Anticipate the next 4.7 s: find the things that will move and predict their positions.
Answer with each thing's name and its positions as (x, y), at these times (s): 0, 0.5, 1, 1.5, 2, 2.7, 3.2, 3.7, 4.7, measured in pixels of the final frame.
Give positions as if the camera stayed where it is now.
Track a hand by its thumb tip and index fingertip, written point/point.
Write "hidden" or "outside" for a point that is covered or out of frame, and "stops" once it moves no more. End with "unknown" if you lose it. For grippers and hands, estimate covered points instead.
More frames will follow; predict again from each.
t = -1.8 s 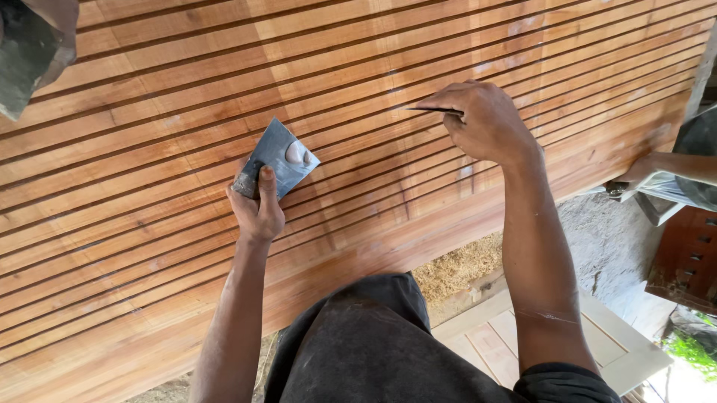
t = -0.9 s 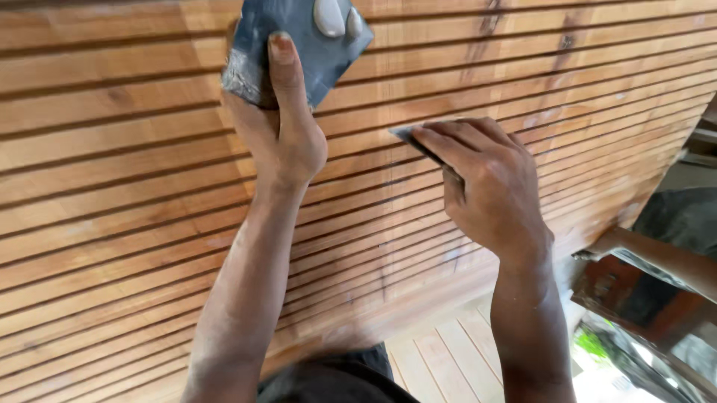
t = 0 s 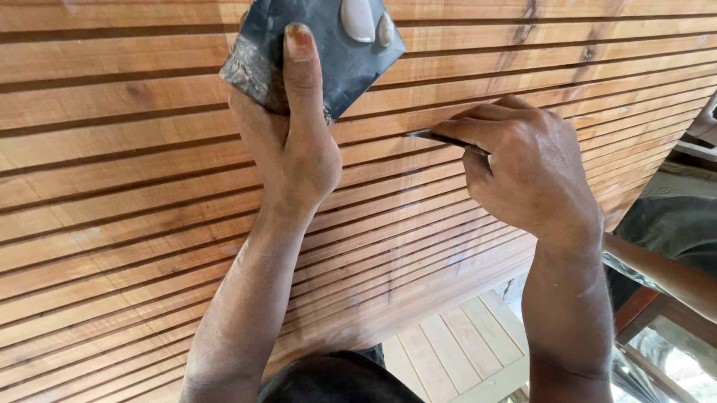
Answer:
metal scraper with putty blobs: (311, 50) (318, 56) (323, 50) (327, 65) (325, 66) (324, 73) (318, 68) (306, 64) (343, 64)
plain metal scraper: (448, 140) (430, 150) (483, 141) (450, 172) (437, 172) (460, 173) (486, 200) (472, 200) (521, 185)
left hand: (299, 48)/(330, 64) (308, 52)/(334, 81) (309, 55)/(336, 80) (313, 58)/(338, 93) (316, 55)/(331, 102) (316, 56)/(329, 105) (303, 56)/(303, 47) (299, 67)/(299, 50) (313, 64)/(334, 70)
right hand: (471, 145)/(436, 124) (454, 153)/(423, 135) (507, 146)/(460, 129) (466, 183)/(439, 157) (444, 188)/(421, 151) (485, 184)/(452, 166) (483, 206)/(475, 176) (520, 208)/(504, 173) (551, 218)/(545, 181)

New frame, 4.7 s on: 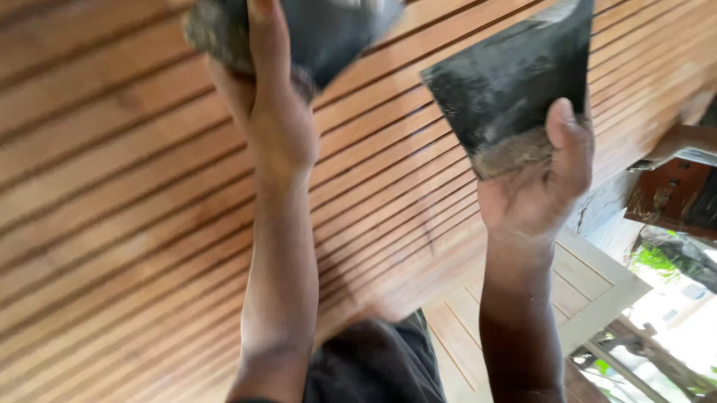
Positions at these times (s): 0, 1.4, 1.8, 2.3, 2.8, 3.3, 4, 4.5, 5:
metal scraper with putty blobs: (297, 25) (393, 82) (337, 40) (317, 36) (308, 40) (300, 37) (302, 43) (296, 37) (294, 33)
plain metal scraper: (515, 95) (514, 139) (482, 143) (399, 140) (388, 117) (509, 87) (437, 80) (430, 86) (438, 73)
left hand: (264, 32)/(294, 35) (384, 58)/(388, 60) (316, 25)/(335, 5) (278, 14)/(294, 6) (273, 14)/(296, 8) (263, 12)/outside (259, 27)/outside (253, 15)/outside (252, 15)/outside
right hand: (557, 122)/(541, 82) (483, 149)/(472, 147) (472, 158)/(449, 148) (438, 128)/(421, 124) (426, 104)/(419, 107) (512, 98)/(497, 61) (436, 92)/(415, 75) (468, 64)/(434, 69) (458, 77)/(431, 70)

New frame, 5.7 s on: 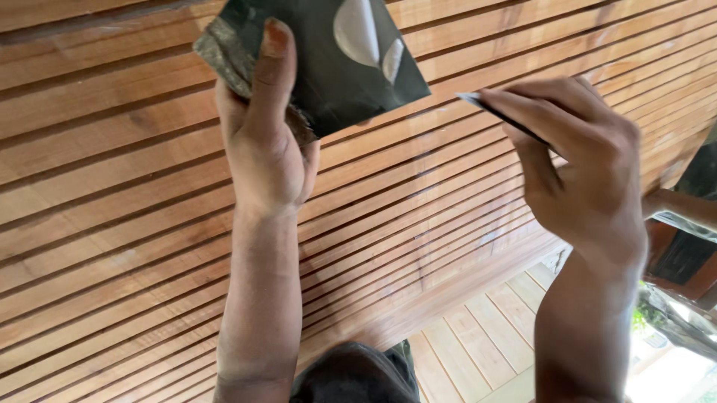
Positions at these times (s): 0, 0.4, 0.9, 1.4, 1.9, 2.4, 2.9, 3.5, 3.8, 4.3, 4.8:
metal scraper with putty blobs: (316, 65) (336, 61) (222, 22) (231, 28) (215, 114) (231, 67) (250, 41) (249, 44) (253, 50) (244, 30) (299, 97)
plain metal scraper: (506, 119) (556, 211) (522, 234) (560, 92) (539, 111) (535, 93) (451, 96) (462, 82) (446, 86) (549, 55) (514, 258)
left hand: (278, 51)/(291, 19) (300, 51)/(305, 13) (185, 40)/outside (205, 24)/outside (192, 89)/(184, 84) (212, 60)/(204, 51) (226, 55)/(255, 66) (229, 58)/(250, 65) (232, 72)/(257, 95) (215, 51)/(232, 41) (269, 123)/(279, 73)
right hand: (509, 120)/(492, 99) (557, 224)/(573, 195) (532, 241)/(531, 227) (582, 93)/(584, 66) (558, 108)/(564, 103) (543, 110)/(525, 75) (474, 103)/(440, 84) (488, 68)/(455, 73) (473, 68)/(435, 75) (556, 63)/(522, 50) (518, 261)/(527, 238)

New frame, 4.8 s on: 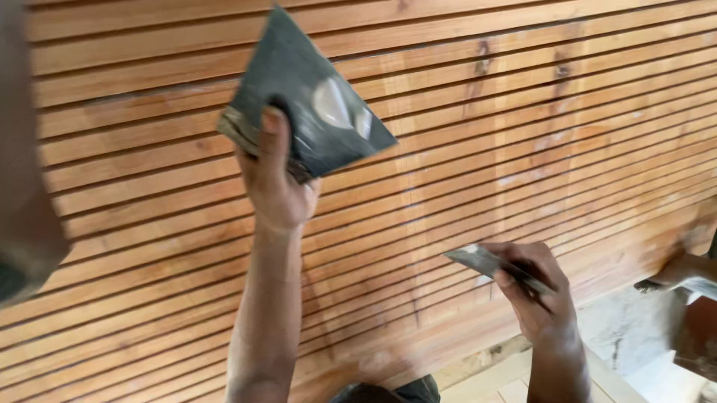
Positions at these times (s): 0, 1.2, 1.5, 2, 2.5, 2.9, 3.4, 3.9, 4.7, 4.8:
metal scraper with putty blobs: (300, 106) (341, 311) (252, 288) (283, 338) (275, 321) (214, 295) (214, 303) (214, 306) stops
plain metal scraper: (495, 266) (407, 338) (398, 330) (374, 345) (367, 362) (341, 332) (339, 331) (339, 331) (353, 325) (354, 327)
left hand: (278, 119)/(290, 92) (330, 309)/(334, 302) (240, 289)/(257, 267) (261, 342)/(283, 325) (258, 318)/(263, 306) (208, 307)/(219, 296) (205, 314)/(222, 302) (205, 313)/(220, 306) (202, 321)/(219, 303) (202, 318)/(219, 305)
right hand: (499, 269)/(507, 249) (413, 370)/(380, 371) (392, 349)/(373, 348) (377, 360)/(357, 352) (379, 379)/(342, 380) (347, 332)/(332, 326) (351, 335)/(331, 323) (350, 329)/(326, 323) (357, 343)/(334, 322) (356, 347)/(334, 325)

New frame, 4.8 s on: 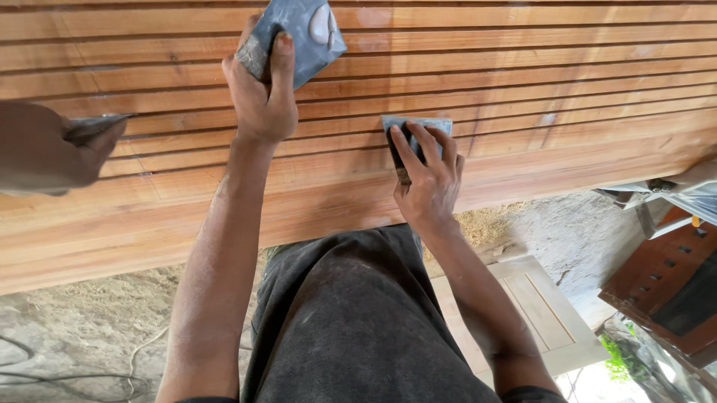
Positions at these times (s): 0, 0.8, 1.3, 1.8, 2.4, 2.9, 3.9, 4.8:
metal scraper with putty blobs: (291, 40) (291, 37) (291, 36) (292, 37) (292, 38) (296, 31) (318, 142) (423, 134)
plain metal scraper: (414, 141) (419, 136) (416, 117) (405, 117) (426, 157) (426, 180) (460, 214) (520, 161)
left hand: (285, 37)/(294, 47) (285, 38)/(291, 54) (284, 38)/(294, 52) (286, 35)/(296, 38) (285, 37)/(296, 41) (290, 41)/(295, 40) (277, 24)/(283, 34) (412, 132)/(420, 100)
right hand: (407, 169)/(396, 131) (417, 160)/(402, 135) (427, 123)/(399, 111) (425, 126)/(399, 114) (427, 155)/(407, 147) (418, 184)/(414, 162) (447, 171)/(436, 143) (508, 199)/(515, 180)

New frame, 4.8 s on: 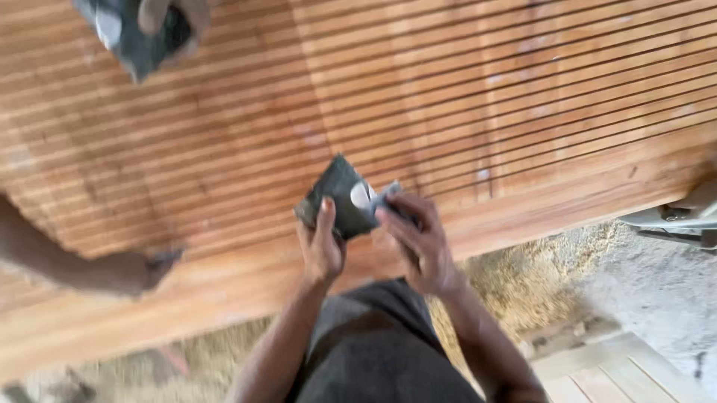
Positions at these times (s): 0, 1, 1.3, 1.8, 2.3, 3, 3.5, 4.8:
metal scraper with putty blobs: (339, 201) (236, 148) (242, 147) (238, 149) (240, 155) (240, 157) (236, 158) (243, 157)
plain metal scraper: (390, 205) (366, 163) (344, 163) (346, 175) (339, 188) (342, 189) (347, 181) (336, 178)
left hand: (328, 201)/(334, 182) (225, 152)/(236, 154) (236, 154)/(245, 152) (230, 153)/(241, 148) (233, 154)/(245, 152) (232, 156)/(245, 150) (228, 158)/(240, 152) (235, 154)/(247, 157)
right hand: (398, 233)/(384, 216) (374, 166)/(351, 163) (355, 164)/(337, 161) (355, 177)/(337, 169) (349, 192)/(333, 183) (357, 198)/(335, 180) (356, 180)/(351, 180) (353, 182)/(332, 172)

